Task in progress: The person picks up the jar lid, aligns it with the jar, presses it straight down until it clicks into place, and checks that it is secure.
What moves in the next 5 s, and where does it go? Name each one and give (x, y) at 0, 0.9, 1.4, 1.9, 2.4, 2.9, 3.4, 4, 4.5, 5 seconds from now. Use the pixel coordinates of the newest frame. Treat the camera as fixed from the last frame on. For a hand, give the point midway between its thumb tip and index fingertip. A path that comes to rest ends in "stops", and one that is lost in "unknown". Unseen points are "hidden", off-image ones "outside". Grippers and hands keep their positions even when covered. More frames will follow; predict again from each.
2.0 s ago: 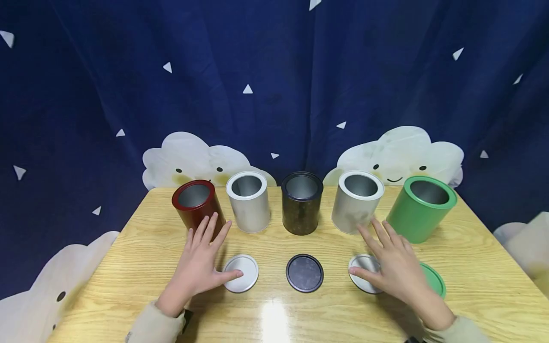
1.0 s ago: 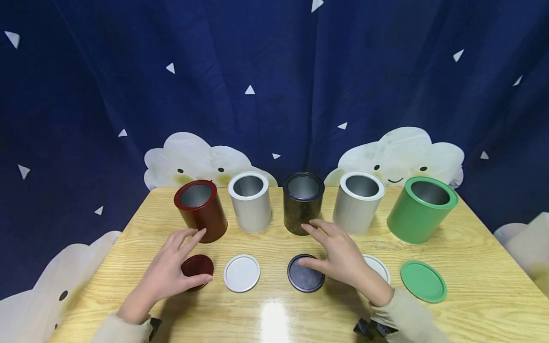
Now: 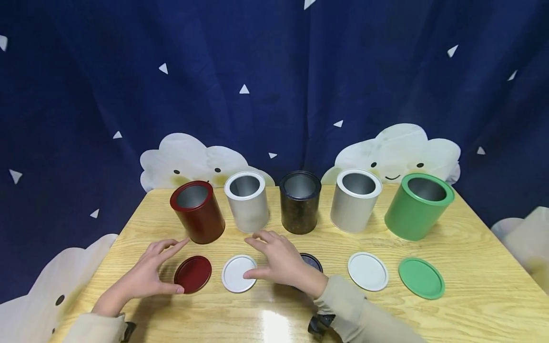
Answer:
dark red round lid: (193, 274) (193, 274) (193, 274) (193, 274) (193, 274) (194, 272) (192, 266) (188, 255) (188, 243) (186, 229)
left hand: (190, 264) (186, 270) (185, 274) (187, 277) (189, 275) (189, 273) (186, 268) (182, 257) (181, 245) (176, 233)
right hand: (247, 258) (221, 268) (210, 275) (210, 277) (210, 278) (207, 271) (206, 264) (204, 252) (204, 241) (203, 228)

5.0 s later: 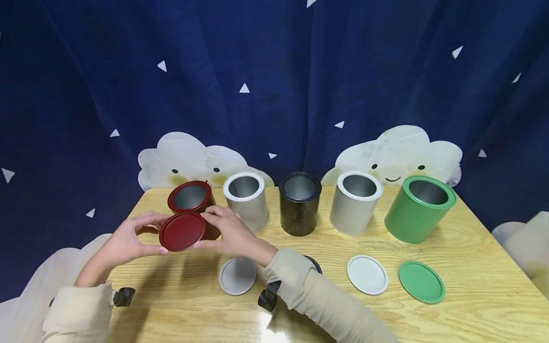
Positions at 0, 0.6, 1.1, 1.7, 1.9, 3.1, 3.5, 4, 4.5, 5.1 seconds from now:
dark red round lid: (183, 232) (184, 211) (181, 201) (182, 194) (184, 193) (188, 195) stops
left hand: (173, 234) (174, 215) (174, 204) (175, 196) (177, 196) (181, 197) (183, 197) (184, 197) (185, 196) (178, 189)
right hand: (200, 229) (201, 209) (199, 200) (197, 193) (199, 192) (204, 193) (202, 193) (203, 194) (203, 194) (204, 189)

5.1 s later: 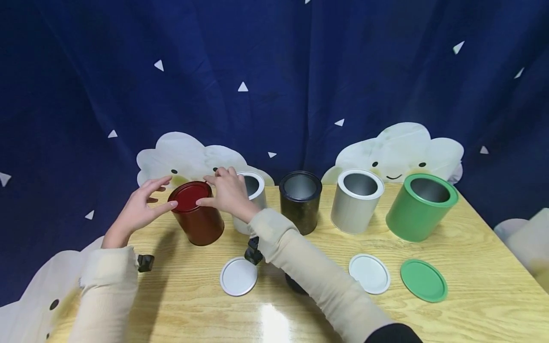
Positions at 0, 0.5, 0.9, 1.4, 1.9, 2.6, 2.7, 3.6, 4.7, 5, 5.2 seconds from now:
left hand: (177, 190) (180, 200) (185, 209) (194, 220) (205, 233) (223, 252) (224, 255) (230, 272) (234, 275) stops
right hand: (203, 189) (209, 192) (214, 199) (222, 210) (234, 223) (249, 248) (250, 251) (256, 273) stops

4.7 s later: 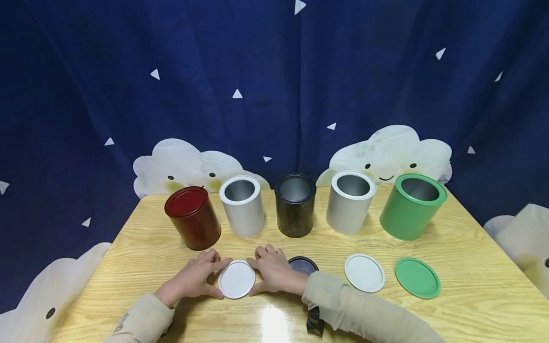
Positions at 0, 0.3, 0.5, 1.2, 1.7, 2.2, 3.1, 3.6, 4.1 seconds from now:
white round lid: (237, 279) (237, 279) (237, 277) (237, 273) (236, 269) (235, 263) (235, 250) (236, 244) (236, 235)
left hand: (231, 278) (232, 277) (232, 276) (232, 272) (230, 268) (228, 263) (226, 251) (226, 247) (227, 239)
right hand: (250, 278) (250, 277) (251, 276) (251, 271) (251, 266) (250, 260) (250, 249) (251, 244) (252, 235)

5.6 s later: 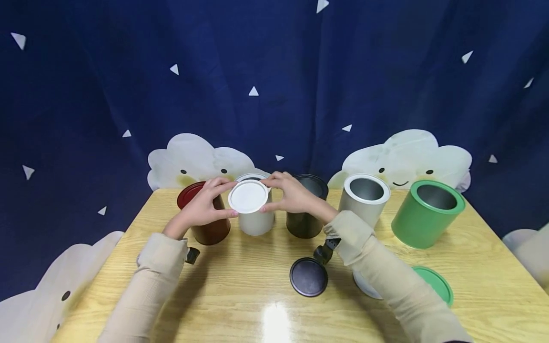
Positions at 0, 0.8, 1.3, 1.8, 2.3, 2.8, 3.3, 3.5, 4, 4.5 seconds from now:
white round lid: (248, 196) (250, 181) (252, 185) (251, 186) (252, 188) stops
left hand: (240, 199) (244, 184) (245, 187) (245, 186) (245, 188) (246, 188) (245, 191) (245, 191) (251, 187) (251, 194)
right hand: (263, 196) (263, 182) (265, 185) (265, 184) (262, 186) (263, 187) (264, 191) (264, 191) (269, 189) (278, 192)

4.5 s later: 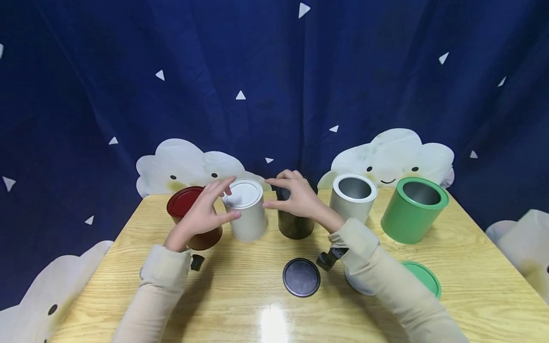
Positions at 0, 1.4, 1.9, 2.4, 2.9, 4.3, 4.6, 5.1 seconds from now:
black round lid: (301, 277) (301, 277) (301, 277) (301, 277) (301, 277) (302, 273) (304, 269) (305, 259)
left hand: (241, 196) (279, 236) (290, 251) (294, 260) (295, 267) (296, 272) (298, 267) (297, 258)
right hand: (268, 194) (323, 228) (329, 246) (328, 258) (325, 266) (315, 271) (318, 265) (320, 254)

